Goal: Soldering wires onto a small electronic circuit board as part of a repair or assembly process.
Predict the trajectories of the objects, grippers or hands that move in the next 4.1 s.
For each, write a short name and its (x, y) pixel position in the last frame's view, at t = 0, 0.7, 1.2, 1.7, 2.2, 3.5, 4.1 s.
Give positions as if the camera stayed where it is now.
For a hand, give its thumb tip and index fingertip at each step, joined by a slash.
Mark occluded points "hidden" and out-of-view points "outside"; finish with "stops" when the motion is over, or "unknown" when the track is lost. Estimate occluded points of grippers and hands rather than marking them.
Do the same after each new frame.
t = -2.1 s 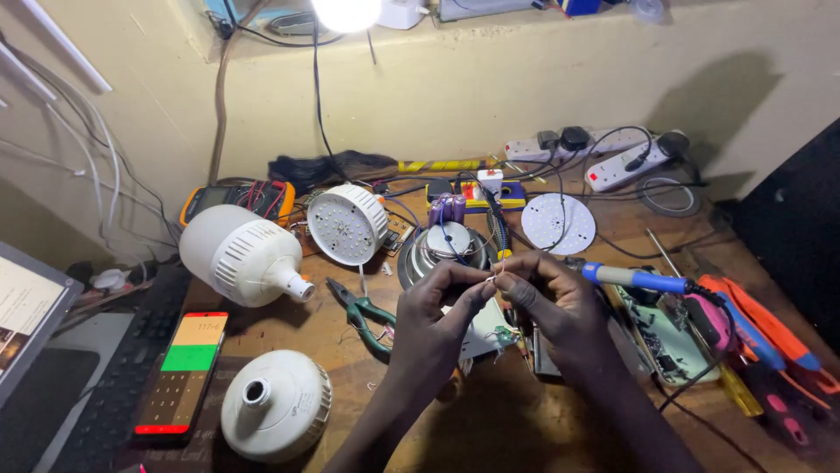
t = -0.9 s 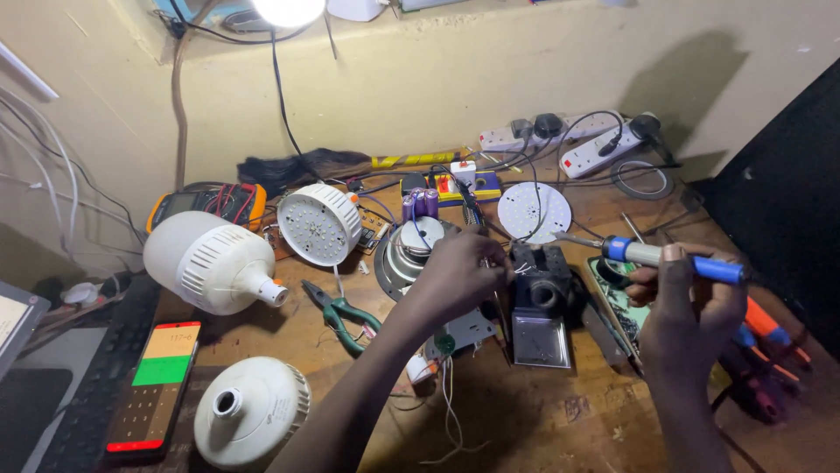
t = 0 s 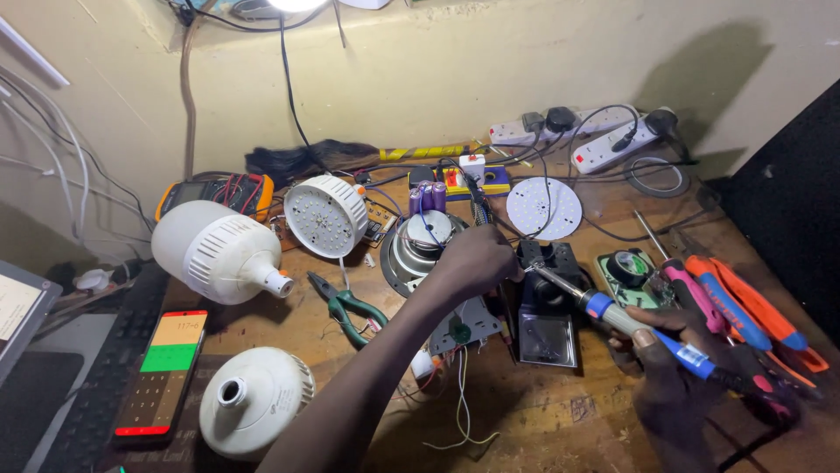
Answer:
blue and grey soldering iron: (633, 328) (630, 330) (652, 326) (631, 334) (609, 345) (620, 274) (620, 274)
thin white wire pair: (528, 268) (527, 269) hidden hidden hidden (503, 279) (475, 288)
left hand: (516, 274)/(505, 281) (515, 274)/(507, 281) (504, 272)/(513, 265) (518, 270)/(526, 252) (515, 275)/(516, 262) (492, 283)/(497, 284) (463, 292)/(460, 299)
right hand: (645, 330)/(634, 315) (642, 333)/(633, 317) (671, 339)/(661, 311) (647, 340)/(638, 320) (612, 356)/(612, 334) (527, 278)/(509, 272) (523, 270)/(512, 276)

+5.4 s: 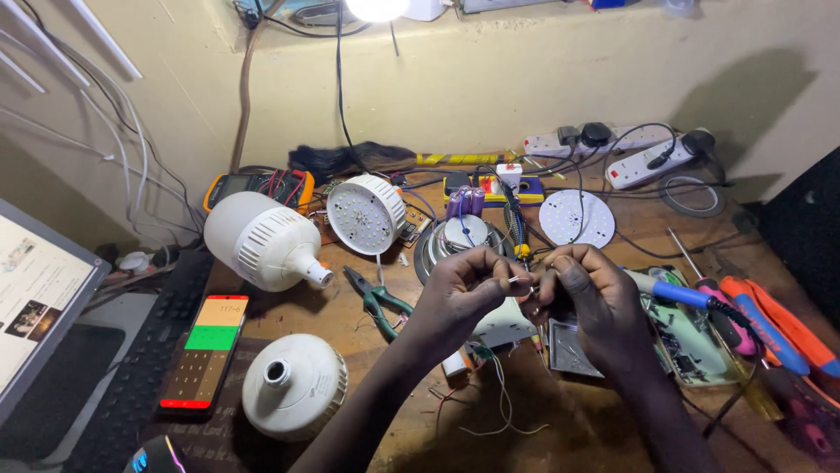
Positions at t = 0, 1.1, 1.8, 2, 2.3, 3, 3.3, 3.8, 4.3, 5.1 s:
thin white wire pair: (520, 281) (529, 284) (548, 289) (541, 297) (539, 299) (537, 266) (590, 225) (523, 290) (520, 254) (494, 260)
circuit module with grey metal plate: (503, 322) (501, 319) (499, 306) (495, 305) (499, 306) (492, 307) (497, 312) (490, 309) (491, 311) (492, 319)
thin black wire: hidden hidden hidden hidden hidden hidden (543, 223) (465, 237) (468, 254) (484, 261)
left hand: (515, 281)/(506, 288) (541, 241)/(543, 239) (539, 168)/(536, 157) (540, 163)/(547, 143) (569, 142)/(570, 135) (533, 175)/(536, 135) (534, 233)/(548, 230) (464, 230)/(461, 225) (466, 255)/(464, 244) (477, 264)/(484, 248)
right hand: (559, 259)/(541, 270) (550, 254)/(542, 261) (561, 250)/(560, 256) (545, 263)/(543, 269) (543, 264)/(543, 272) (554, 216)/(554, 219) (626, 194)/(618, 203) (517, 244)/(521, 248) (529, 241)/(533, 242) (501, 255)/(499, 259)

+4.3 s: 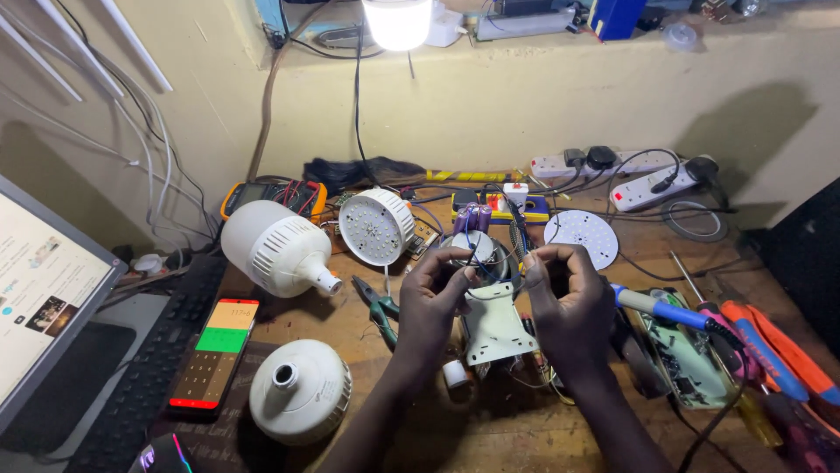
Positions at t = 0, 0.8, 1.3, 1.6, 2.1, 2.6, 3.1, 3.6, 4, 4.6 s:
thin white wire pair: (525, 269) (499, 274) (496, 277) (499, 275) (498, 275) (502, 298) (517, 297) (502, 296) (506, 290) (510, 285)
thin black wire: (475, 267) (490, 274) (490, 275) (490, 273) (493, 274) (495, 274) (493, 272) (491, 269) (489, 267) hidden
left hand: (473, 267)/(471, 257) (483, 276)/(491, 262) (492, 279)/(489, 265) (484, 275)/(488, 267) (491, 276)/(487, 269) (494, 282)/(491, 264) (500, 277)/(502, 277) (495, 284)/(487, 282) (483, 280)/(490, 254) (496, 282)/(491, 281)
right hand: (534, 257)/(538, 258) (506, 269)/(505, 273) (501, 271)/(501, 272) (508, 272)/(504, 272) (502, 274)/(501, 272) (507, 276)/(505, 278) (511, 279)/(503, 290) (501, 296)/(499, 295) (513, 286)/(511, 285) (511, 294)/(512, 288)

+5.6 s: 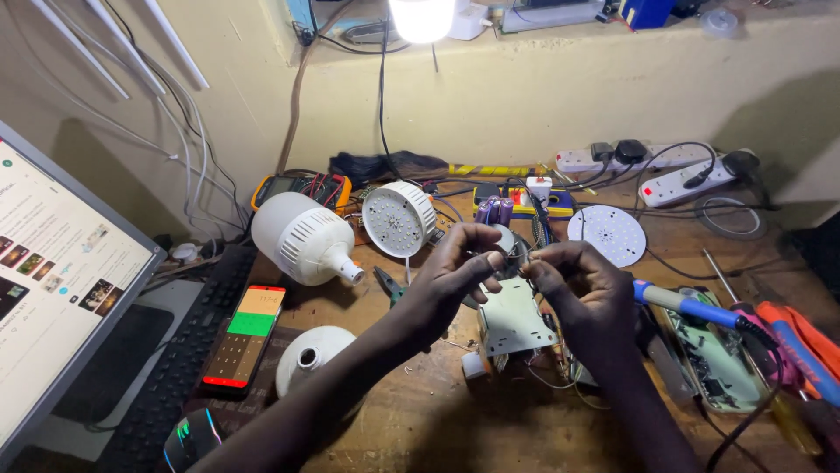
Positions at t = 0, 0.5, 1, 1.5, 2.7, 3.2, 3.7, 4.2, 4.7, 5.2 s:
thin white wire pair: (525, 273) (563, 265) (589, 303) (583, 273) (607, 304) (603, 341) (608, 341) (615, 340) (618, 338) (592, 307)
circuit module with grey metal plate: (513, 318) (529, 329) (525, 328) (495, 296) stops
thin black wire: (517, 255) (552, 244) (554, 248) (561, 252) (575, 263) (563, 313) (567, 316) (573, 315) (577, 314) (560, 303)
left hand: (500, 255)/(499, 239) (553, 244)/(547, 237) (545, 247)/(552, 234) (550, 251)/(565, 236) (557, 274)/(573, 261) (552, 315)/(557, 304) (551, 320)/(556, 306) (552, 319)/(559, 305) (554, 320)/(563, 310) (555, 315)/(555, 282)
right hand: (540, 267)/(538, 260) (575, 248)/(575, 244) (574, 250)/(566, 244) (582, 251)/(571, 252) (594, 258)/(587, 268) (583, 321)/(578, 323) (595, 313)/(587, 320) (603, 312)/(592, 317) (603, 309)/(592, 314) (588, 279)/(580, 294)

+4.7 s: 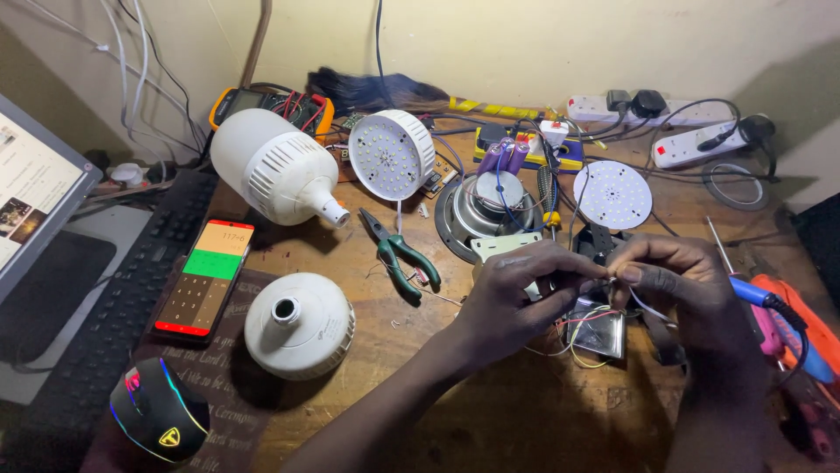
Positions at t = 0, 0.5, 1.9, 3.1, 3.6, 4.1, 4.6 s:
thin white wire pair: (648, 307) (623, 271) (601, 290) (584, 267) (591, 279) (569, 253) (582, 257)
circuit module with grey metal plate: (507, 248) (507, 248) (507, 248) (565, 297) (596, 307) stops
thin black wire: (604, 277) (595, 266) (586, 233) (579, 230) hidden hidden hidden
left hand: (584, 284)/(600, 274) (589, 280)/(591, 241) (591, 236)/(589, 224) (582, 238)/(563, 222) (579, 256)/(589, 243) (550, 224)/(545, 263) (581, 247)/(584, 241)
right hand: (627, 273)/(610, 278) (625, 240)/(609, 255) (593, 237)/(585, 234) (591, 233)/(572, 238) (589, 248)/(564, 244) (570, 259)/(566, 257) (572, 255)/(564, 255)

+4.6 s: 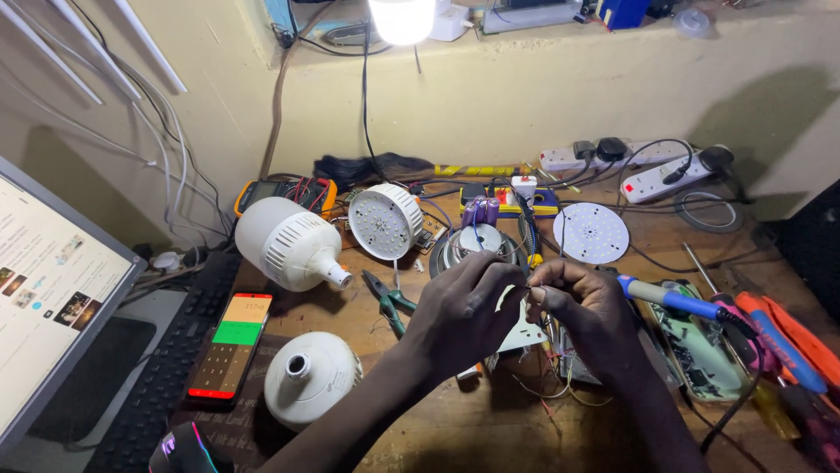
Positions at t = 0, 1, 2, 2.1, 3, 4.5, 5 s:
thin white wire pair: (532, 292) (525, 288) (557, 313) (556, 314) (558, 298) (578, 290) (576, 287)
left hand: (523, 283)/(524, 278) (517, 286)/(524, 296) (542, 287)/(543, 283) (546, 293)/(544, 287) (539, 281)/(553, 274) (544, 287)/(538, 274) (538, 279)/(534, 271)
right hand: (529, 292)/(524, 292) (529, 294)/(529, 290) (569, 284)/(554, 278) (565, 279)/(552, 275) (560, 288)/(549, 288) (557, 287)/(555, 287) (561, 284)/(556, 283)

